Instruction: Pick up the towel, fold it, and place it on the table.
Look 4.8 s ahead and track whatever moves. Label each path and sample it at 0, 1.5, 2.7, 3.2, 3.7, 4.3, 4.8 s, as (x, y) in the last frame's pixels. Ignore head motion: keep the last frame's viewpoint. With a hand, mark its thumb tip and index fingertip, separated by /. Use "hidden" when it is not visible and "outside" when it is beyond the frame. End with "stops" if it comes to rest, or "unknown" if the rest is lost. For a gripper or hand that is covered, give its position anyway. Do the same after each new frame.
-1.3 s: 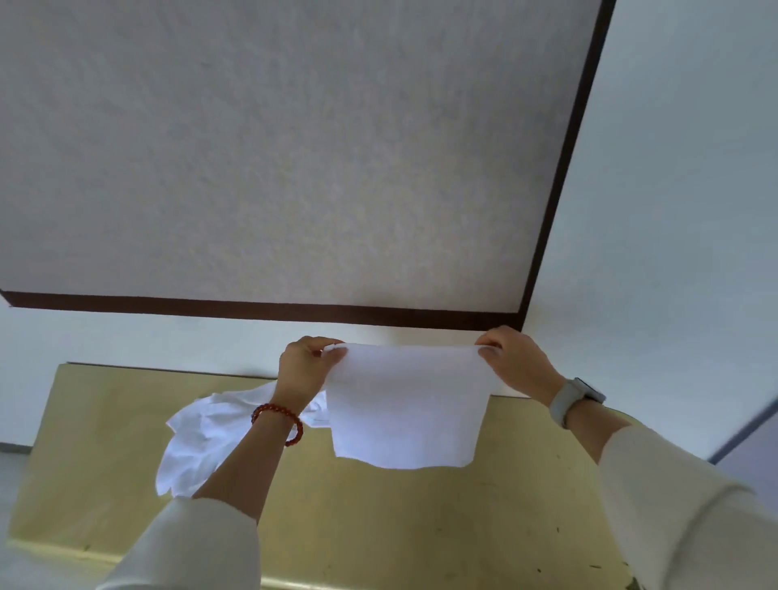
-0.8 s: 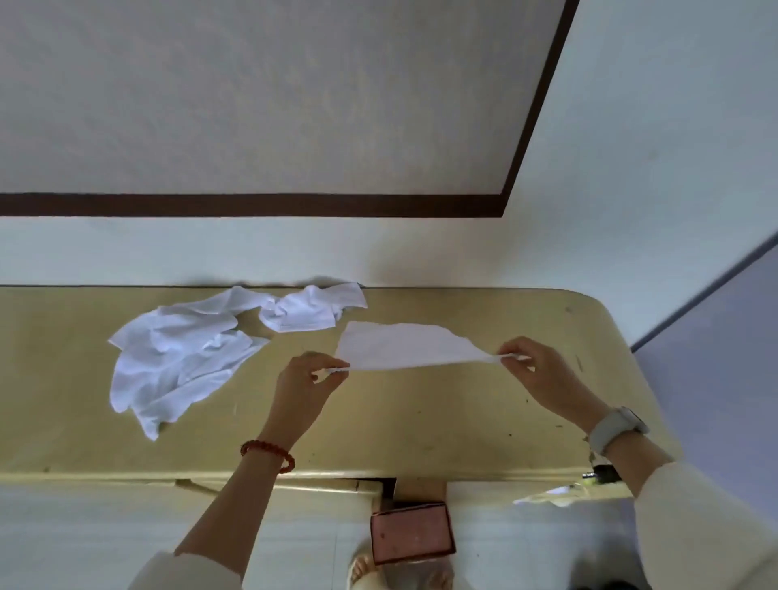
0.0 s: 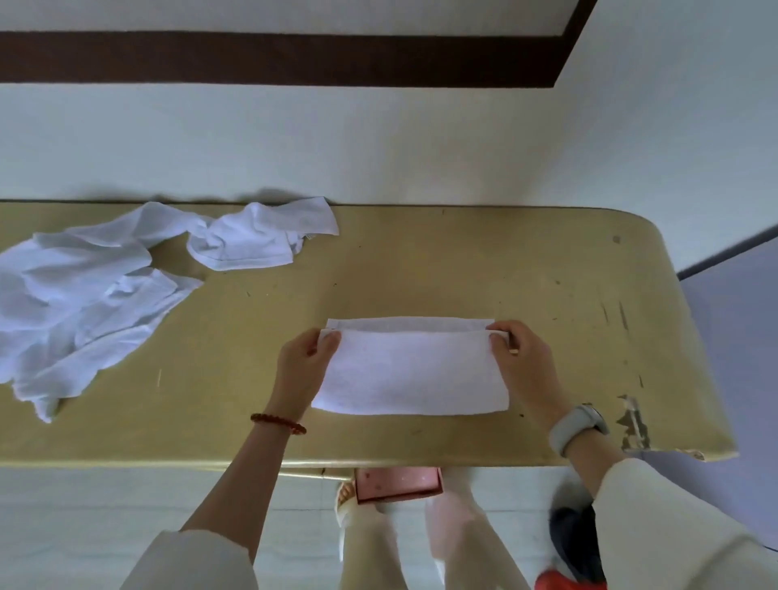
small white towel: (412, 367) (420, 354) (414, 349) (411, 350) (410, 348) (434, 343) (399, 352)
left hand: (333, 337)/(322, 364) (326, 330)/(328, 328) (342, 325)/(337, 326) (341, 324)/(338, 324) (338, 325)/(333, 325) (422, 350)/(405, 320) (381, 348)/(381, 319)
right hand: (496, 335)/(487, 332) (487, 299)/(482, 301) (421, 310)/(420, 308) (417, 308)/(414, 310) (415, 301)/(411, 305) (476, 299)/(468, 293) (456, 316)/(457, 320)

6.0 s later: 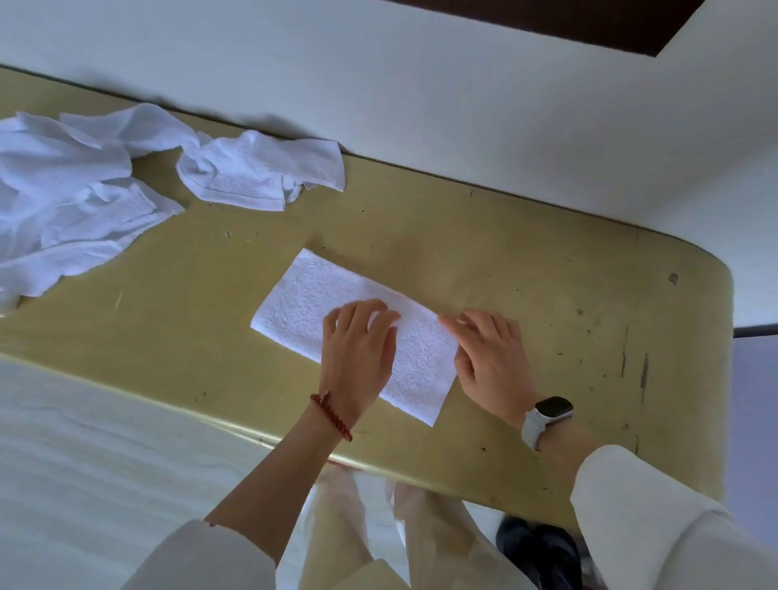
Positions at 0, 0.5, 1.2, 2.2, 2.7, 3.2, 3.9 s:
small white towel: (365, 335) (336, 335) (331, 343) (329, 334) (329, 335) (326, 334) (335, 331)
left hand: (390, 326)/(395, 317) (328, 402)/(334, 403) (320, 427)/(328, 420) (264, 303)/(273, 311) (268, 303)/(264, 310) (302, 343)/(302, 316) (315, 351)/(297, 313)
right hand: (467, 341)/(448, 316) (426, 408)/(418, 394) (409, 429)/(413, 412) (350, 279)/(352, 286) (351, 273)/(354, 273) (341, 323)/(330, 298) (368, 301)/(381, 301)

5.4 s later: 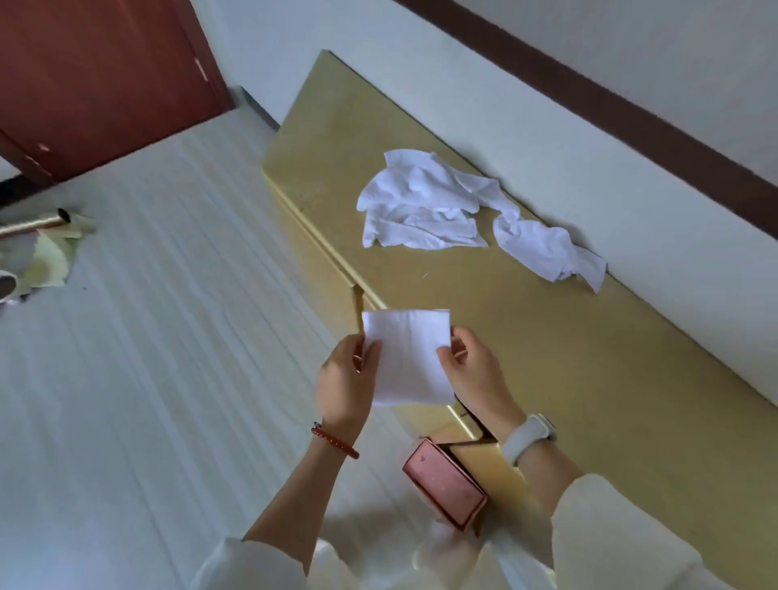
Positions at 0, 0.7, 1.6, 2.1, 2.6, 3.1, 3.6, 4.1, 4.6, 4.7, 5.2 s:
small white towel: (408, 355) outside outside outside outside outside outside outside outside outside hidden
left hand: (374, 342)/(372, 349) outside outside outside outside outside outside outside outside outside outside
right hand: (441, 346)/(440, 337) outside outside outside outside outside outside outside outside outside outside

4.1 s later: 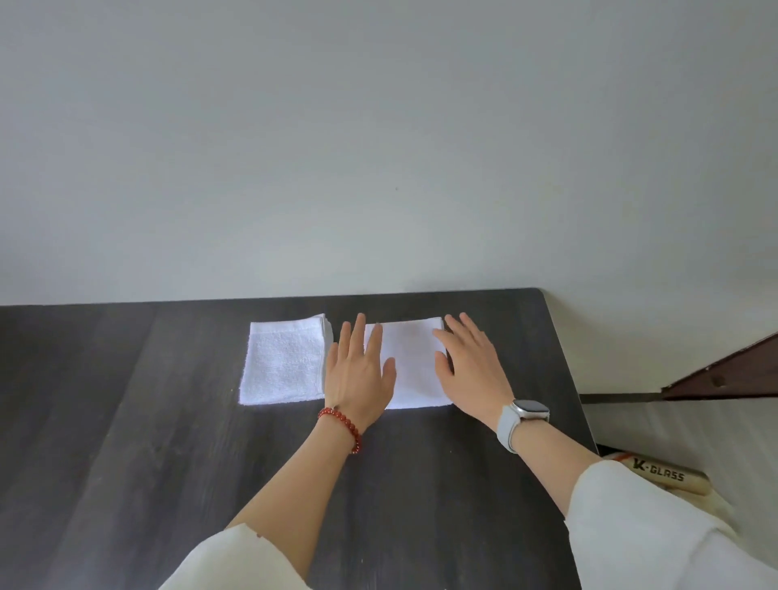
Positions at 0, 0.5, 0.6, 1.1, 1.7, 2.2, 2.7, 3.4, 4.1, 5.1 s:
left hand: (389, 354)/(376, 320) outside/(475, 557) outside unknown
right hand: (439, 348)/(435, 326) outside outside unknown

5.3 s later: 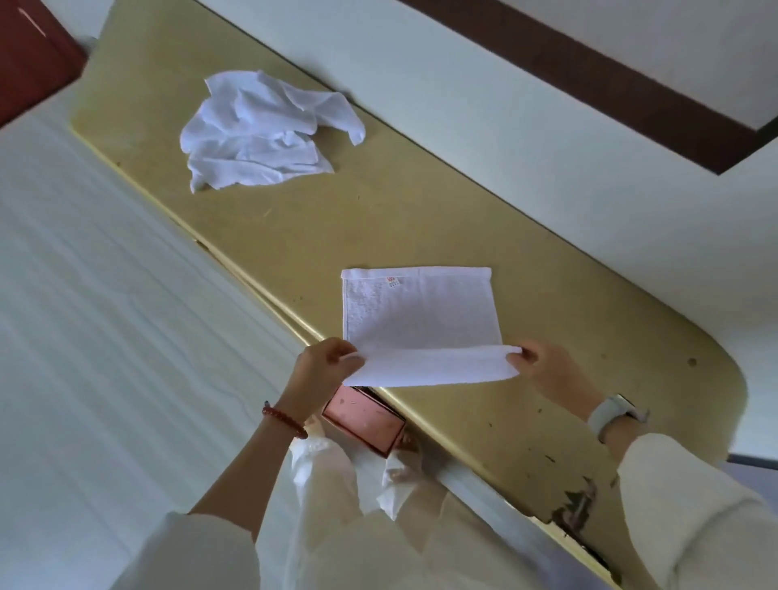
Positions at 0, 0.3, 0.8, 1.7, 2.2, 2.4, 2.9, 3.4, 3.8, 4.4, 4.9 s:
small white towel: (422, 326) (428, 310) (423, 302) (418, 300) (417, 299) (421, 297) (422, 298) (385, 299) (381, 298) (370, 299) (371, 304)
left hand: (359, 357)/(357, 355) (344, 288)/(350, 287) (344, 267)/(345, 271) (392, 269)/(393, 273) (387, 263)/(392, 272) (391, 276)/(397, 263) (402, 299)/(394, 275) (339, 298)/(350, 289) (404, 398)/(393, 369) (368, 345)/(367, 345) (333, 299)/(338, 308)
right hand: (511, 356)/(511, 363) (506, 284)/(503, 293) (493, 268)/(487, 280) (430, 267)/(431, 274) (431, 258)/(429, 263) (442, 272)/(435, 262) (444, 280)/(441, 261) (450, 336)/(439, 328) (445, 349)/(439, 348) (427, 368)/(423, 353) (399, 279)/(404, 288)

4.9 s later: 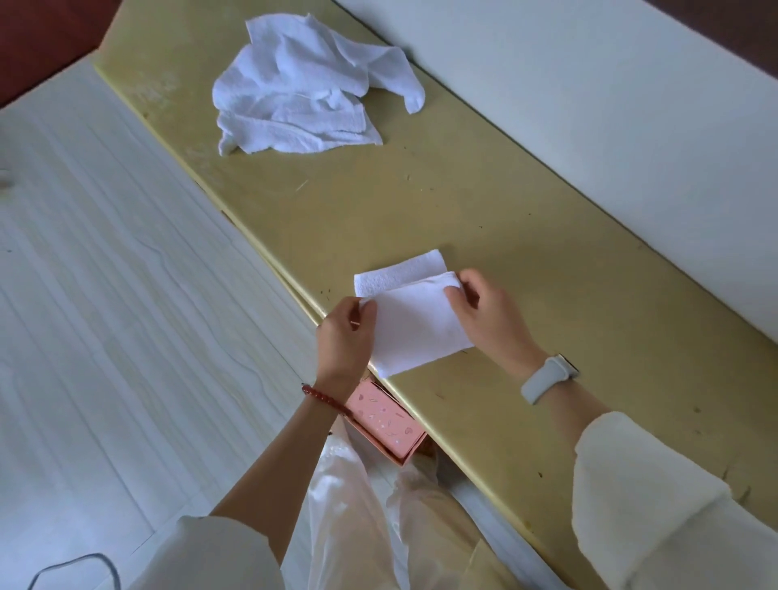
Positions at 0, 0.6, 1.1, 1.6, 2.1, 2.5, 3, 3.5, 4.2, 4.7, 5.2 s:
small white towel: (413, 314) (407, 305) (405, 305) (407, 306) (418, 303) (416, 302) (407, 306) (261, 328) outside outside outside
left hand: (367, 300)/(372, 312) (357, 270)/(361, 284) (353, 273)/(338, 274) (393, 318)/(377, 284) (396, 315)/(377, 281) (394, 315)/(377, 283) (371, 284)/(353, 272) (205, 312)/(214, 326) outside outside outside
right hand: (449, 286)/(455, 297) (440, 254)/(439, 268) (437, 250)/(446, 256) (421, 300)/(411, 274) (447, 272)/(457, 269) (436, 269)/(443, 266) (438, 271)/(431, 269) (303, 297)/(298, 303) outside outside outside

